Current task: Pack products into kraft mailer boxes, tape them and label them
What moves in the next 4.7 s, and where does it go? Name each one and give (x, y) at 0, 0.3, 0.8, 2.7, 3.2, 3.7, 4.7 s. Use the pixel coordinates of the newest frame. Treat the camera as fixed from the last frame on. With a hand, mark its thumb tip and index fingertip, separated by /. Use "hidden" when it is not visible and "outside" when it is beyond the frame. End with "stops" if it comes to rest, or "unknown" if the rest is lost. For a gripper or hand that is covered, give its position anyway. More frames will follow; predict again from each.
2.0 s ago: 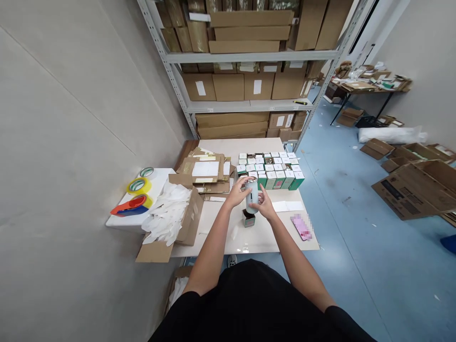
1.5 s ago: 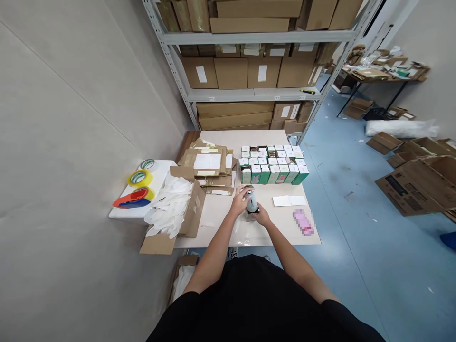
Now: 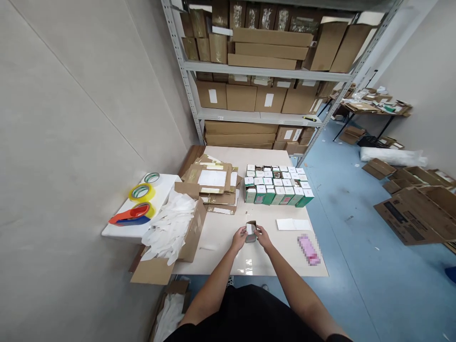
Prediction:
small green and white product box: (251, 232) (239, 220) (231, 214) stops
orange and blue tape dispenser: (133, 216) (133, 216) (133, 216) (124, 225) (129, 210) (258, 224) (305, 256)
left hand: (250, 231)/(248, 226) (236, 219)/(236, 215) (229, 213)/(228, 209) unknown
right hand: (254, 230)/(255, 226) (242, 219)/(242, 217) (232, 212)/(233, 210) (135, 224)/(140, 223) (145, 213)/(148, 210) (258, 231)/(256, 229) (273, 222)/(272, 217)

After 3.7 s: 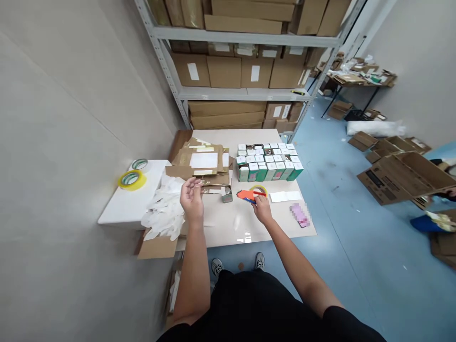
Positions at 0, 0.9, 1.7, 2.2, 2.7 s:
orange and blue tape dispenser: (252, 196) (286, 222) stops
kraft mailer box with white label: (203, 161) (203, 161) (199, 162) (204, 165) (208, 149)
left hand: (197, 185)/(194, 179) (231, 193)/(233, 191) (184, 156)/(183, 154) (182, 158)/(181, 159) (181, 141)/(183, 138)
right hand: (252, 203)/(251, 202) (266, 194)/(265, 190) (208, 165)/(210, 159) (214, 168)/(216, 165) (227, 152)/(230, 149)

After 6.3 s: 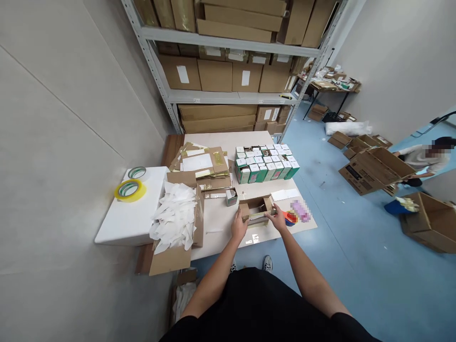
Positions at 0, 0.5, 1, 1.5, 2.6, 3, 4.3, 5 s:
orange and blue tape dispenser: (289, 219) (289, 219) (289, 219) (289, 219) (286, 214) (284, 216) (282, 198) (268, 207)
kraft mailer box with white label: (256, 212) (258, 214) (260, 213) (258, 222) (256, 212) (256, 213) hidden (257, 219)
left hand: (248, 220)/(243, 209) (249, 220)/(247, 204) (257, 222)/(250, 208) (254, 228)/(248, 214) (252, 218)/(248, 208) (249, 218)/(248, 208) unknown
right hand: (267, 214)/(272, 204) (269, 212)/(276, 201) (271, 212)/(271, 204) (267, 216)/(266, 209) (290, 213)/(289, 206) (288, 223)/(284, 215) (280, 203)/(281, 201) (268, 213)/(265, 207)

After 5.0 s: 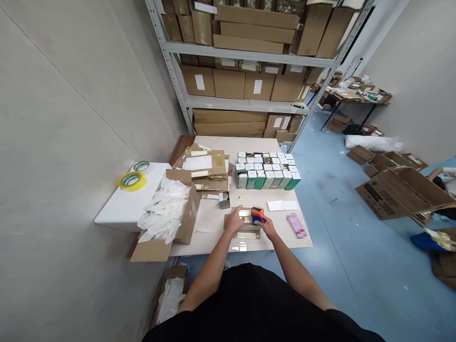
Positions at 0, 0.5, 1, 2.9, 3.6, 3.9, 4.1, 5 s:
orange and blue tape dispenser: (258, 216) (258, 216) (254, 216) (246, 213) (246, 212) (259, 211) (268, 211) (278, 215)
left hand: (243, 218)/(242, 205) (245, 221)/(250, 213) (249, 210)/(248, 205) unknown
right hand: (255, 222)/(255, 215) (255, 223)/(254, 216) (253, 224)/(253, 219) (249, 211)/(251, 209) (245, 212)/(252, 209) (258, 210)/(264, 208) (267, 210)/(273, 209) (276, 215)/(280, 214)

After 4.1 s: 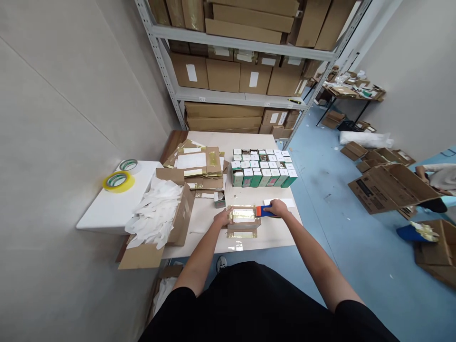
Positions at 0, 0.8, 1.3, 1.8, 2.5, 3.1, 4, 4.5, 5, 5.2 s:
orange and blue tape dispenser: (265, 211) (274, 215) (269, 215) (273, 213) (274, 211) (275, 223) stops
kraft mailer box with white label: (242, 220) (242, 220) (243, 221) (243, 220) (243, 219) (242, 220) (245, 222) (246, 212) (244, 218) (245, 212)
left hand: (233, 225)/(232, 209) (237, 225)/(233, 210) (236, 224)/(233, 208) (236, 223)/(233, 209) (239, 222)/(231, 208) (238, 221)/(231, 208) (235, 215)/(227, 208) (231, 215)/(226, 210) (234, 223)/(227, 212) (236, 225)/(228, 211)
right hand: (264, 210)/(270, 209) (273, 214)/(277, 213) (267, 213)/(270, 211) (260, 212)/(262, 208) (275, 212)/(276, 212) (272, 224)/(272, 222) (255, 217)/(258, 217) (262, 218)/(261, 217) (267, 211)/(263, 212) (274, 212)/(266, 211)

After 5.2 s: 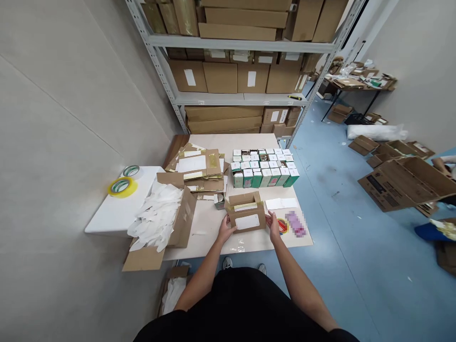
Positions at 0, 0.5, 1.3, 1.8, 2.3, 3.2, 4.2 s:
kraft mailer box with white label: (247, 214) (246, 218) (246, 224) stops
left hand: (236, 227)/(229, 212) (227, 226)/(227, 217) (240, 236)/(239, 227) (240, 234)/(238, 231) (243, 233)/(237, 232) (243, 235)/(239, 232) (242, 239)/(241, 235)
right hand: (275, 213)/(267, 212) (269, 217)/(263, 221) (264, 223)/(266, 215) (296, 228)/(300, 220) (294, 230)/(294, 222) (271, 224)/(272, 213) (256, 221)/(258, 207)

